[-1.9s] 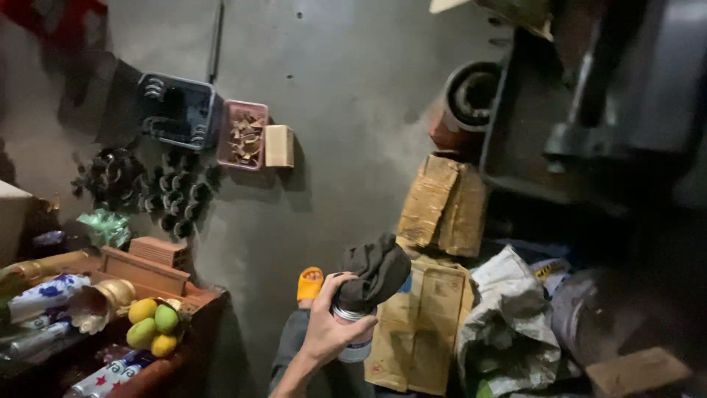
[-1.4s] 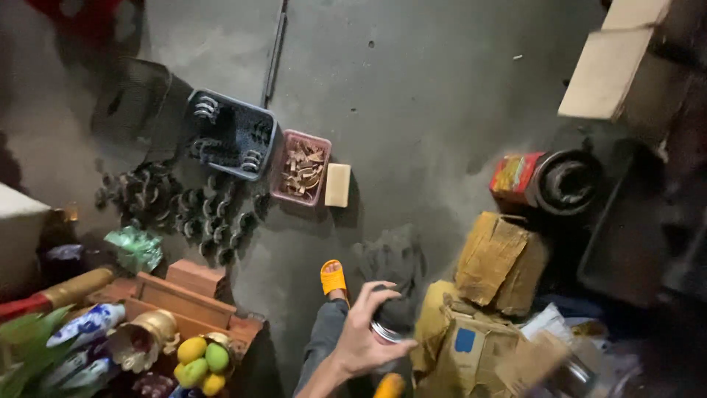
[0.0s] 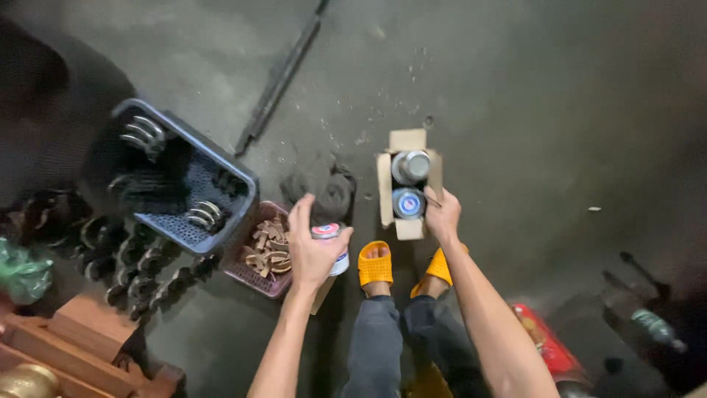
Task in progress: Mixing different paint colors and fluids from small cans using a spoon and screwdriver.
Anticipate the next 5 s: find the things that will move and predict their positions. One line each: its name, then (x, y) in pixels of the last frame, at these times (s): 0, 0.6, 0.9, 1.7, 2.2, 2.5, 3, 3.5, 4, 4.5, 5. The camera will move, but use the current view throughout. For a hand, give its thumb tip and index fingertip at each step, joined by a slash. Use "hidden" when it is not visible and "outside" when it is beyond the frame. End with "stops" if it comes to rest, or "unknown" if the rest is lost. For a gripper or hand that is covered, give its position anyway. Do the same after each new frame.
red-labelled paint can: (331, 248) (376, 285) (423, 313) (428, 308) (454, 307) (470, 309) (461, 313) outside outside outside (428, 149)
blue-labelled paint can: (409, 203) (415, 172) stops
small open cardboard box: (409, 185) (444, 153) stops
small steel cup: (411, 167) (414, 135) stops
can lid with red sticker: (326, 231) (376, 280) (429, 310) (432, 302) (463, 301) (479, 305) (469, 307) outside hidden outside (425, 146)
can lid with blue sticker: (409, 203) (415, 172) stops
left hand: (348, 232)/(318, 204) (404, 294)/(362, 227) (454, 323)/(420, 248) (453, 322)/(427, 245) (477, 322)/(465, 243) (489, 327)/(483, 249) (487, 327)/(476, 249) outside unknown
right hand: (429, 187)/(430, 190) (444, 273)/(455, 277) outside/(493, 386) (434, 291)/(436, 321) (433, 290)/(438, 307) (435, 292)/(436, 309) (499, 281)/(509, 271) outside outside outside (500, 162)/(504, 158)

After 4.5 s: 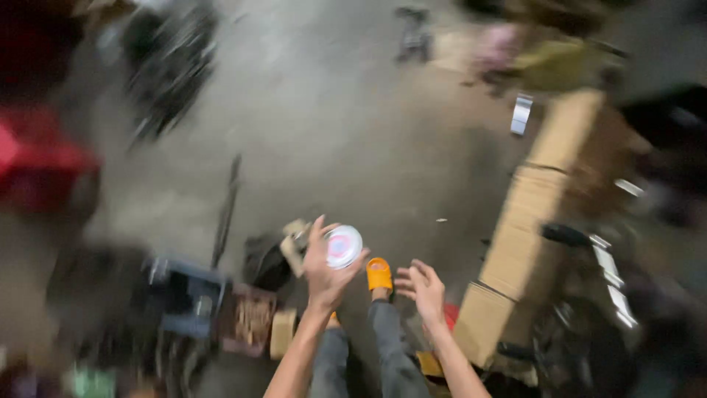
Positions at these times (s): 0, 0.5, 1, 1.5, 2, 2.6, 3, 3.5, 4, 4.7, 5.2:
red-labelled paint can: (342, 248) (275, 272) (288, 216) (269, 207) stops
small open cardboard box: (295, 245) (295, 245) (317, 263) (309, 205) (288, 221) stops
dark rag: (266, 261) (266, 261) (266, 261) (266, 261) (266, 261) (273, 289) (279, 275) (287, 271) (256, 289) (271, 300) (270, 300)
small steel cup: (295, 261) (295, 261) (295, 261) (295, 261) (283, 179) (241, 302) (244, 292) (245, 289) (255, 276) (256, 276) (266, 276)
can lid with red sticker: (341, 247) (268, 272) (283, 217) (264, 208) stops
left hand: (366, 254)/(329, 222) (281, 266)/(251, 259) (294, 225)/(272, 205) (280, 220)/(253, 204) (236, 269)/(238, 261) (210, 324)/(221, 310) (210, 313)/(222, 298) (212, 310)/(231, 295) (221, 293)/(239, 281) (238, 296)/(240, 282) (254, 295)/(251, 279)
right hand: (418, 268)/(416, 259) (348, 250)/(353, 246) (339, 246)/(343, 241) (325, 185)/(333, 180) (281, 209)/(273, 185) (279, 275)/(270, 269) (312, 291)/(307, 285) (274, 250)/(279, 241) (259, 281)/(247, 272) (255, 296)/(260, 295) (267, 289)/(270, 290)

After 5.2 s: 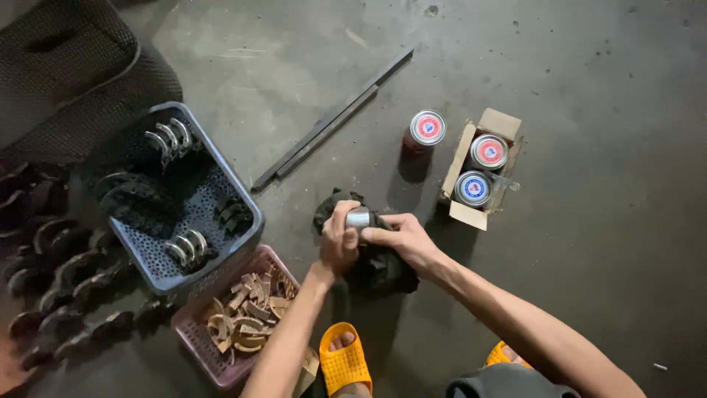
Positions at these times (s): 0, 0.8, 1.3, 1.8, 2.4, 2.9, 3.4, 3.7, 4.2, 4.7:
red-labelled paint can: (488, 154) (488, 154) (488, 154) (488, 154) (488, 154) (488, 154) (488, 154) (481, 156) (565, 150) (555, 173)
blue-labelled paint can: (472, 189) (472, 189) (472, 189) (472, 189) (472, 189) (472, 189) (472, 189) (472, 189) (475, 157) (480, 149)
small open cardboard box: (481, 170) (481, 170) (481, 170) (481, 170) (481, 170) (481, 170) (481, 170) (487, 174) (494, 134) (503, 127)
dark rag: (373, 254) (362, 257) (383, 229) (343, 224) (343, 224) (396, 254) (324, 226) stops
small steel cup: (357, 219) (351, 213) (319, 222) (412, 226) (508, 251) stops
can lid with red sticker: (489, 151) (489, 151) (489, 151) (489, 151) (489, 151) (489, 151) (489, 151) (482, 154) (577, 148) (566, 171)
can lid with blue sticker: (473, 188) (473, 188) (473, 188) (473, 188) (473, 188) (473, 188) (473, 188) (473, 188) (475, 155) (481, 148)
left hand: (352, 228)/(355, 204) (335, 203)/(352, 209) (299, 226)/(306, 210) (417, 251)/(390, 206) (386, 260)/(385, 233) (406, 290)/(369, 237) (434, 214)/(415, 190) (451, 188)/(443, 192) (453, 163)/(469, 140) (471, 169)/(481, 131)
right hand: (365, 236)/(363, 241) (364, 253)/(359, 241) (427, 189)/(421, 182) (408, 251)/(417, 199) (501, 258)/(523, 231) (411, 265)/(402, 247) (477, 157)/(503, 143) (469, 172)/(497, 144) (556, 172)/(592, 132) (491, 175)/(486, 155)

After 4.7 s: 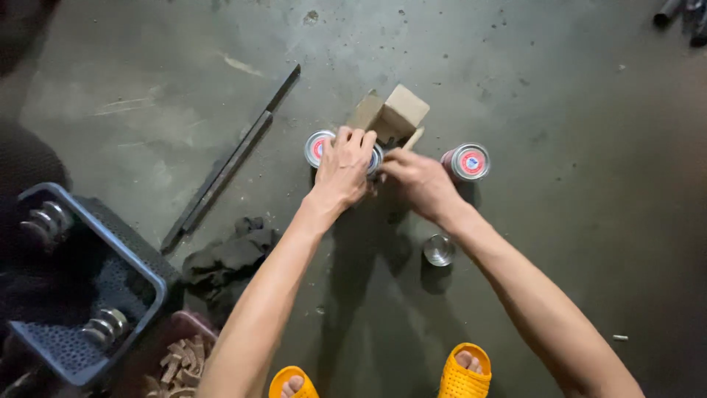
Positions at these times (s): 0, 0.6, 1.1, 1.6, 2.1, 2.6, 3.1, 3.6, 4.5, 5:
red-labelled paint can: (320, 150) (320, 150) (320, 150) (320, 150) (320, 150) (333, 168) (322, 257) (331, 268) (339, 258) (344, 246)
blue-labelled paint can: (370, 160) (317, 234) (316, 226) stops
small open cardboard box: (387, 133) (368, 154) (368, 154) (399, 100) (404, 90) stops
small steel cup: (439, 251) (439, 251) (439, 251) (439, 251) (427, 242) (416, 225) stops
metal spoon: hidden (420, 128) (519, 176) (509, 273) (481, 260) (483, 270) (466, 234) (456, 237) (453, 247) (450, 247)
can lid with red sticker: (320, 148) (320, 148) (320, 148) (320, 148) (320, 148) (324, 165) (316, 244) (329, 254) (338, 245) (344, 234)
can lid with blue sticker: (370, 159) (304, 232) (314, 225) stops
left hand: (375, 179)/(371, 139) (322, 249)/(292, 199) (331, 230)/(307, 197) (399, 166)/(395, 158) (302, 178)/(288, 160) (344, 186)/(318, 144) (337, 285)/(332, 221) (348, 299)/(344, 230) (363, 279)/(349, 231) (362, 265)/(335, 209)
right hand: (391, 184)/(379, 165) (427, 130)/(423, 122) (499, 180)/(509, 178) (455, 250)/(475, 236) (423, 261)/(436, 227) (454, 269)/(439, 247) (409, 246)/(386, 229) (405, 265)/(369, 242) (405, 265)/(375, 242) (403, 270)/(374, 245)

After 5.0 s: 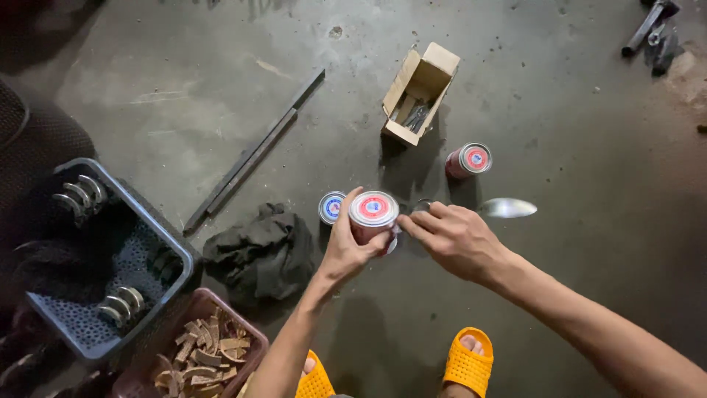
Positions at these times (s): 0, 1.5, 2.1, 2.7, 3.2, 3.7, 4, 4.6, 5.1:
red-labelled paint can: (373, 219) (376, 231) (396, 256) (349, 156) (340, 151) stops
red-labelled paint can: (470, 161) (470, 161) (470, 161) (470, 161) (470, 161) (443, 198) (391, 215) (376, 222) (390, 249)
metal spoon: (468, 217) (462, 229) (463, 243) (422, 234) (442, 204) (460, 200) (477, 196) (477, 208) (462, 232)
can lid with red sticker: (373, 208) (377, 218) (403, 247) (406, 179) (371, 162) stops
can lid with red sticker: (475, 158) (475, 158) (475, 158) (475, 158) (475, 158) (456, 192) (392, 202) (377, 209) (393, 234)
left hand: (388, 236)/(362, 189) (396, 241)/(375, 200) (409, 286)/(396, 213) (355, 171)/(340, 135) (359, 169)/(326, 126) (437, 229)/(421, 171) (409, 233)/(393, 194) (394, 242)/(379, 199) (401, 264)/(400, 227)
right hand: (426, 240)/(402, 216) (423, 237)/(417, 216) (429, 263)/(424, 251) (425, 192)/(421, 194) (421, 205)/(421, 206) (442, 211)/(460, 174) (462, 195)/(466, 183) (441, 224)/(416, 202) (427, 247)/(417, 230)

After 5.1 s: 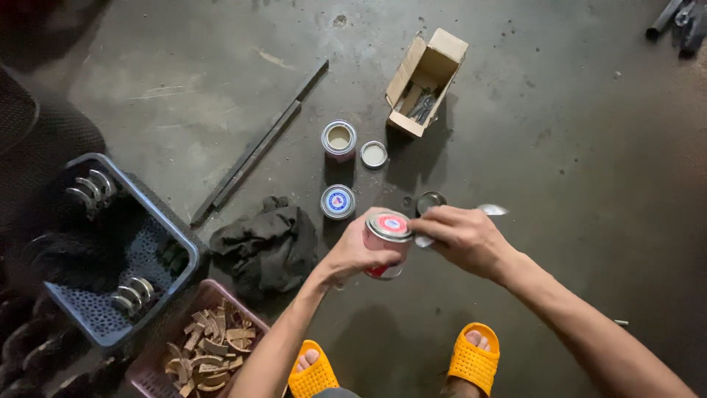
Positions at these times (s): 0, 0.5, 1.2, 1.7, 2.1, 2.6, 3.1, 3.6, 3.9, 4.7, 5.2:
red-labelled paint can: (387, 241) (411, 214) (432, 161) stops
blue-labelled paint can: (338, 202) (338, 202) (340, 200) (306, 212) (327, 235) (341, 242) (321, 237) (299, 245) (335, 237) (360, 201) (359, 203)
metal spoon: (461, 224) (532, 189) (509, 182) (403, 185) (426, 203) (409, 219) (427, 234) (362, 249) (413, 268) (533, 211) (523, 204)
can lid with red sticker: (390, 226) (482, 163) (482, 172) stops
can lid with blue sticker: (338, 201) (338, 201) (340, 198) (277, 209) (319, 227) (330, 238) (380, 197) (312, 183) stops
left hand: (397, 257)/(399, 219) (418, 243)/(408, 193) (354, 224)/(327, 176) (325, 234)/(297, 188) (346, 256)/(328, 204) (356, 270)/(347, 220) (344, 262)/(320, 218) (316, 263)/(287, 225) (349, 252)/(323, 216) (372, 217)/(339, 174) (359, 221)/(328, 184)
right hand: (425, 239)/(414, 222) (503, 167)/(500, 166) (497, 157)/(489, 153) (400, 190)/(390, 182) (392, 229)/(358, 212) (378, 258)/(362, 243) (408, 209)/(408, 209) (343, 210)/(340, 214) (394, 233)/(388, 250) (504, 199)/(497, 178) (489, 198)/(485, 178)

